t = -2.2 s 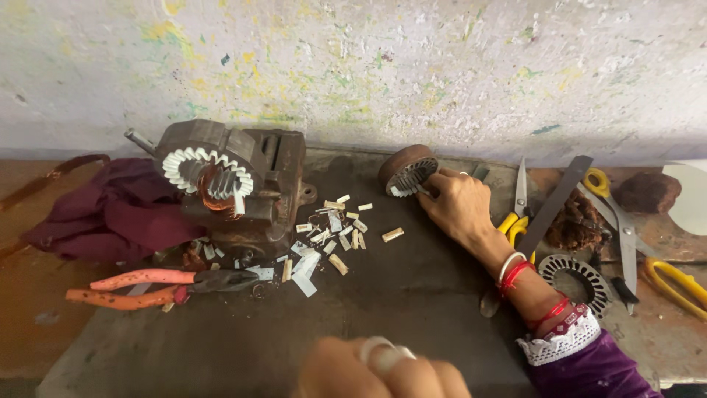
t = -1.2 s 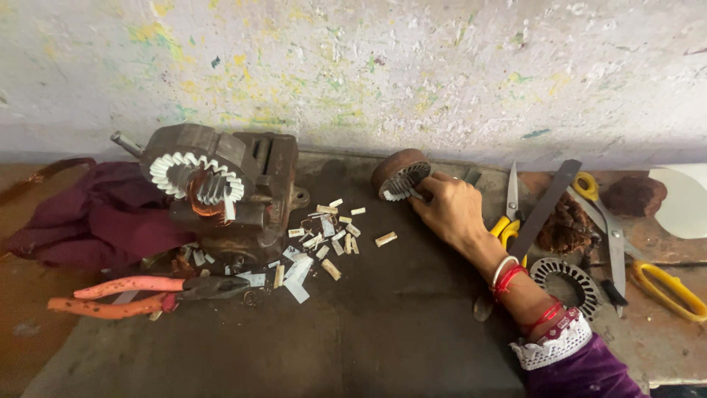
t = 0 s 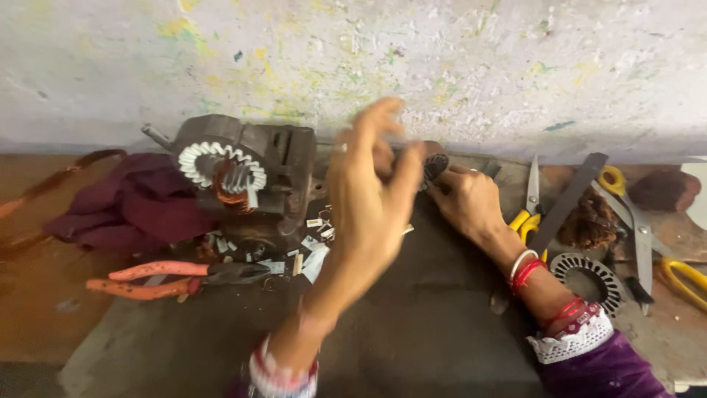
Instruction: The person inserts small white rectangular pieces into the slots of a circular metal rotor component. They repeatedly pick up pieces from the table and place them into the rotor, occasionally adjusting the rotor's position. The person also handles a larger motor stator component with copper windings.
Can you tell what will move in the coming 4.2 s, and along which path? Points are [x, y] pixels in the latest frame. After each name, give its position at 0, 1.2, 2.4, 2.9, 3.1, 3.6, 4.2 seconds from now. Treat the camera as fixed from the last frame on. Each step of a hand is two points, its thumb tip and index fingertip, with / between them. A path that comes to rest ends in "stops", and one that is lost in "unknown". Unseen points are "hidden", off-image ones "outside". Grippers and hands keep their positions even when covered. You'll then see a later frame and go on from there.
left hand: [412, 157]/[389, 128] [409, 138]/[390, 172] [408, 142]/[413, 148] [410, 142]/[415, 146] [413, 142]/[401, 164] [381, 144]/[386, 133] [362, 135]/[367, 112]
right hand: [430, 190]/[436, 181] [432, 196]/[440, 181] [432, 186]/[443, 178] [431, 185]/[444, 174] [431, 183]/[445, 175] [419, 181]/[421, 175] [360, 256]/[323, 248]

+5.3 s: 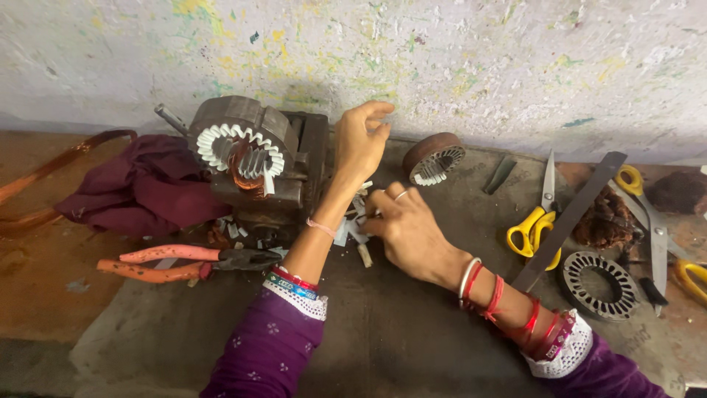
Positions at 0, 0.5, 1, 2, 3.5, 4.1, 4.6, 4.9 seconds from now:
left hand: [387, 125]/[390, 107] [390, 125]/[393, 109] [390, 129]/[394, 108] [378, 128]/[389, 112] [391, 119]/[394, 114] [393, 121]/[394, 114] [390, 145]/[401, 134] [424, 171]/[415, 155]
right hand: [389, 235]/[362, 227] [388, 230]/[363, 225] [389, 229]/[361, 216] [385, 212]/[361, 192] [365, 220]/[366, 205] [363, 224]/[364, 204] [412, 158]/[415, 152] [429, 155]/[431, 152]

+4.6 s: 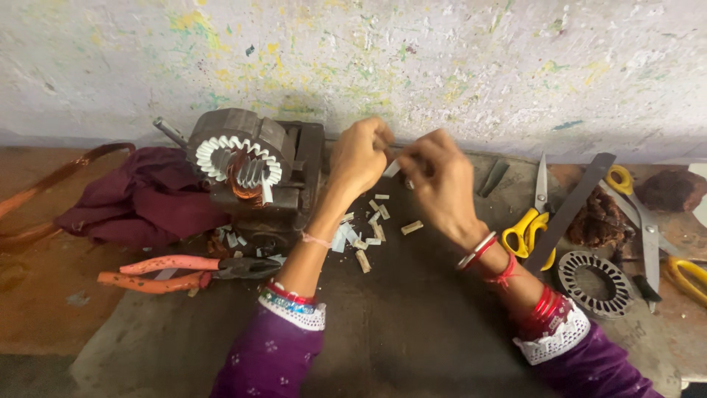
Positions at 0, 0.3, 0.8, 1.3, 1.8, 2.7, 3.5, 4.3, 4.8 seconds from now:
small white insulation paper piece: [392, 168] [405, 163] [396, 170] [395, 175] [405, 169] [406, 161] [421, 162] [422, 158] [422, 156]
left hand: [380, 151]/[391, 141] [414, 176]/[405, 161] [399, 181]/[391, 170] [394, 185]/[407, 121] [380, 181]/[381, 135] [403, 159]/[404, 165] [410, 173]/[424, 130] [406, 159]/[413, 136] [412, 160]/[411, 155]
right hand: [402, 164]/[404, 158] [419, 160]/[420, 157] [417, 160]/[414, 160] [405, 174]/[410, 145] [418, 160]/[430, 142] [439, 150]/[443, 131] [447, 141]/[454, 117] [425, 167]/[425, 131] [427, 162]/[426, 127]

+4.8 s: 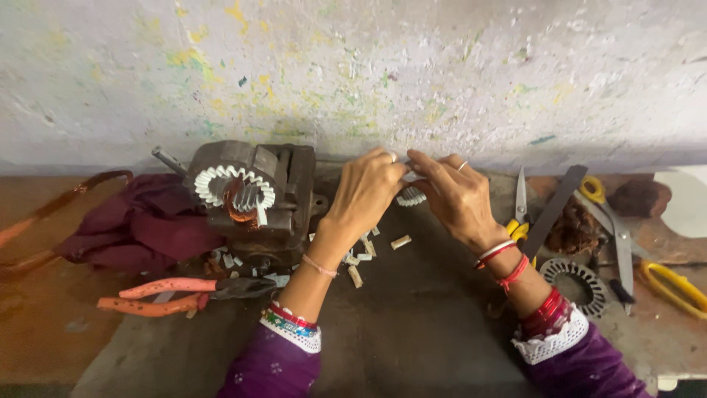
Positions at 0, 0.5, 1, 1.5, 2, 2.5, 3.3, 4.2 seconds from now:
small white insulation paper piece: [411, 176] [412, 177] [413, 175] [412, 183] hidden hidden [418, 193] [433, 194]
left hand: [402, 179]/[401, 174] [407, 178]/[401, 177] [406, 170]/[397, 175] [405, 185]/[406, 174] [399, 185]/[399, 188] [402, 186]/[405, 187] [404, 191]/[403, 192] [411, 195]/[395, 158]
right hand: [417, 181]/[413, 149] [417, 182]/[413, 163] [419, 182]/[416, 163] [427, 187]/[422, 176] [426, 194]/[421, 184] [419, 194]/[422, 181] [421, 200]/[420, 185] [442, 195]/[443, 190]

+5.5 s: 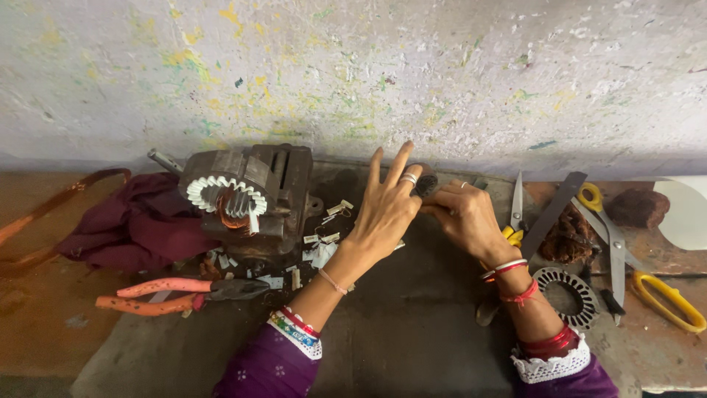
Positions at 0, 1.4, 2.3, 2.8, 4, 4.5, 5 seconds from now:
left hand: [409, 206]/[404, 212] [412, 180]/[398, 143] [414, 201]/[412, 173] stops
right hand: [429, 209]/[427, 202] [439, 210]/[438, 205] [439, 205]/[438, 197] [426, 206]/[435, 200] [427, 205]/[437, 197] stops

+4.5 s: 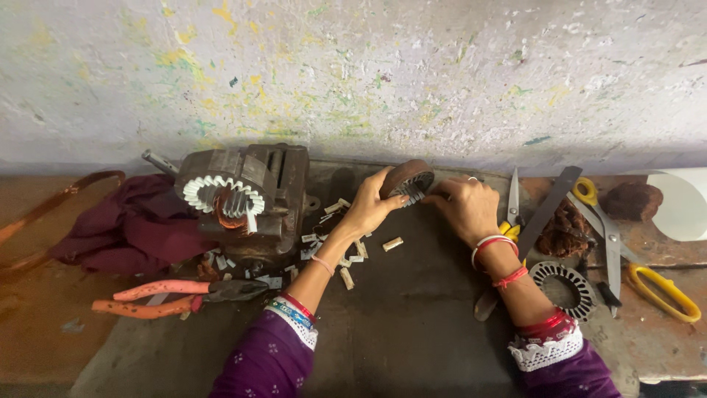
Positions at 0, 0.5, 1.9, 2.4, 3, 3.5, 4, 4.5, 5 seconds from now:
left hand: [408, 199]/[408, 172] [408, 200]/[409, 172] [409, 200]/[409, 171] [408, 200]/[409, 173] [408, 198]/[407, 173] [412, 196]/[407, 162] [365, 160]/[361, 148] [364, 155]/[355, 144] [366, 158]/[361, 150]
right hand: [425, 199]/[436, 193] [426, 196]/[436, 191] [427, 196]/[432, 190] [426, 196]/[432, 190] [422, 201]/[431, 191] [422, 204]/[434, 196] [392, 219]/[386, 212] [368, 258]/[345, 251] [339, 268]/[335, 251]

